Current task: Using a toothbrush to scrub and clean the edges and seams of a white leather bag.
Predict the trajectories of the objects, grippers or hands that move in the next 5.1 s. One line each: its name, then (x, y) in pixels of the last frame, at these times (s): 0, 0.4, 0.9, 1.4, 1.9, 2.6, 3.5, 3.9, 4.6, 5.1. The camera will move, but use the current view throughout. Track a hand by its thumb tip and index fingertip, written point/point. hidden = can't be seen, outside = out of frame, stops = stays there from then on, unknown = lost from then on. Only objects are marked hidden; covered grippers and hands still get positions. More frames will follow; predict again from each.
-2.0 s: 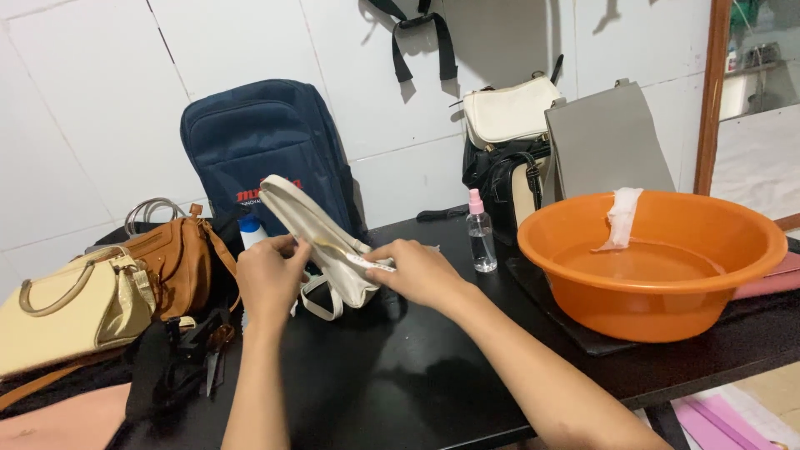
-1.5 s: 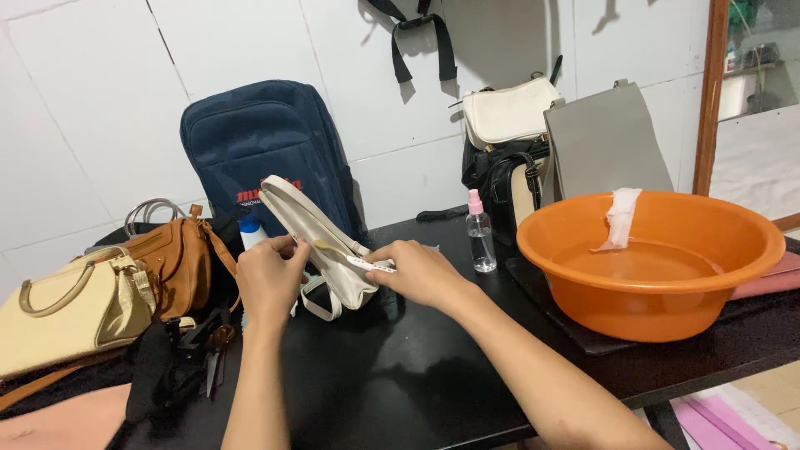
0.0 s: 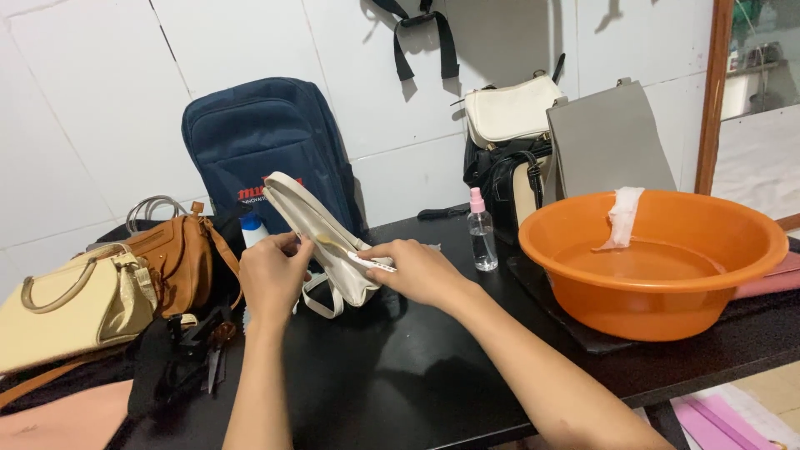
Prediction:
white toothbrush: (361, 259) (358, 229) (363, 260) (364, 260) (361, 226) (363, 261) (360, 249) (365, 270) (358, 244) (373, 267)
left hand: (300, 239)/(295, 234) (317, 237)/(311, 231) (306, 241)/(300, 241) (304, 241)/(297, 239) (323, 238)/(318, 230) (302, 239)/(299, 237) (313, 238)/(311, 240) (299, 245)/(296, 246) (312, 240)/(305, 238) (303, 240)/(296, 238)
right hand: (371, 273)/(363, 256) (370, 242)/(361, 223) (373, 274)/(366, 259) (374, 276)/(368, 261) (375, 243)/(365, 225) (372, 278)/(367, 262) (371, 262)/(363, 246) (374, 285)/(370, 268) (375, 259)/(370, 243) (377, 276)/(379, 265)

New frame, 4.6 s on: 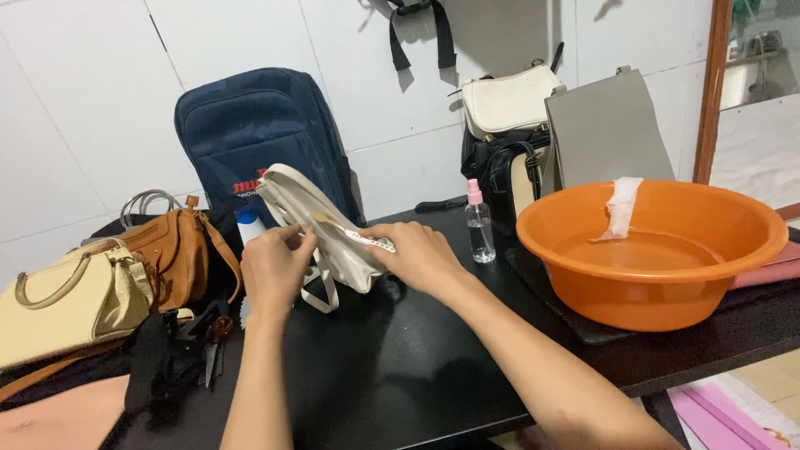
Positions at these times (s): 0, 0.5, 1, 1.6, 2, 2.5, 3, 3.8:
white toothbrush: (355, 236) (370, 259) (370, 261) (371, 256) stops
right hand: (372, 250)/(367, 235) (374, 268)/(376, 257) (374, 271)/(383, 261) (376, 267)/(380, 252) (379, 267)/(379, 254) (377, 263)/(376, 250) (372, 266)/(376, 254) (379, 263)/(380, 250)

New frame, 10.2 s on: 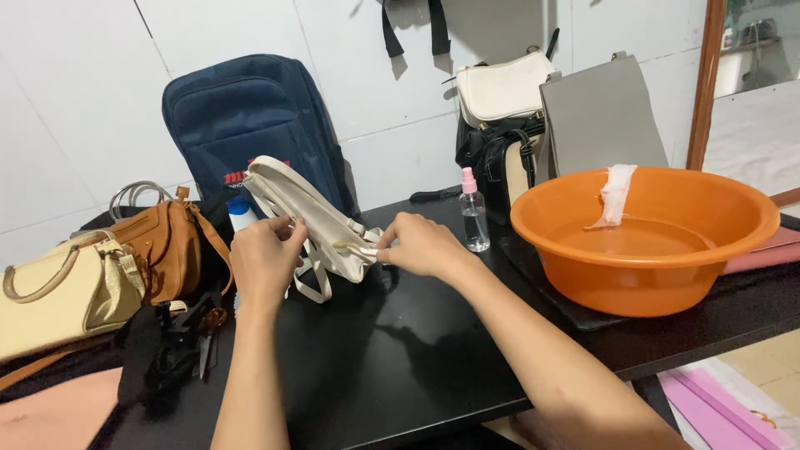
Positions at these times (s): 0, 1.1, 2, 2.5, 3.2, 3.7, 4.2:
white toothbrush: (371, 251) (362, 242) (363, 244) (356, 239) (366, 245) stops
right hand: (378, 255)/(380, 249) (368, 251)/(376, 241) stops

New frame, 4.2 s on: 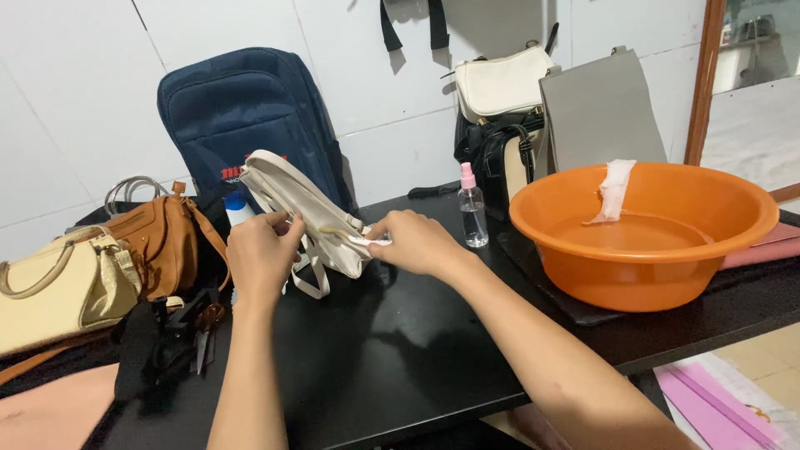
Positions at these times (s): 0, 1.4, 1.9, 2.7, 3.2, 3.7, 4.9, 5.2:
white toothbrush: (359, 240) (360, 241) (360, 240) (358, 241) (359, 237) (355, 232) (359, 229) (355, 221)
right hand: (363, 252)/(370, 239) (362, 251)/(371, 240) (361, 253)/(371, 241) (362, 253)/(369, 241) (371, 247)/(370, 234) (371, 241)/(363, 223) (377, 235)/(367, 223) (372, 230)/(363, 216)

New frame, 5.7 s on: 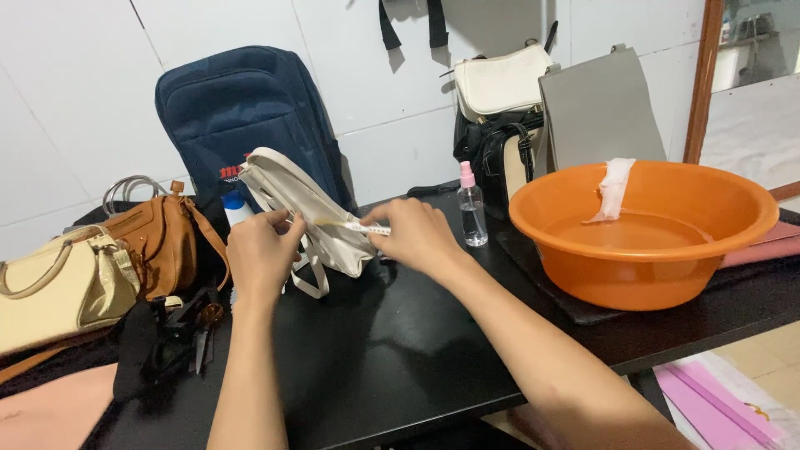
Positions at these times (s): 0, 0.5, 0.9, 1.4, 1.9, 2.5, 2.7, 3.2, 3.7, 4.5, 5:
white toothbrush: (358, 228) (357, 225) (354, 222) (357, 222) (354, 222) (352, 212) stops
right hand: (375, 233)/(367, 221) (373, 235)/(366, 222) (374, 233)/(365, 220) (374, 231)/(365, 217) (373, 234)/(364, 220) (370, 223)/(361, 210) stops

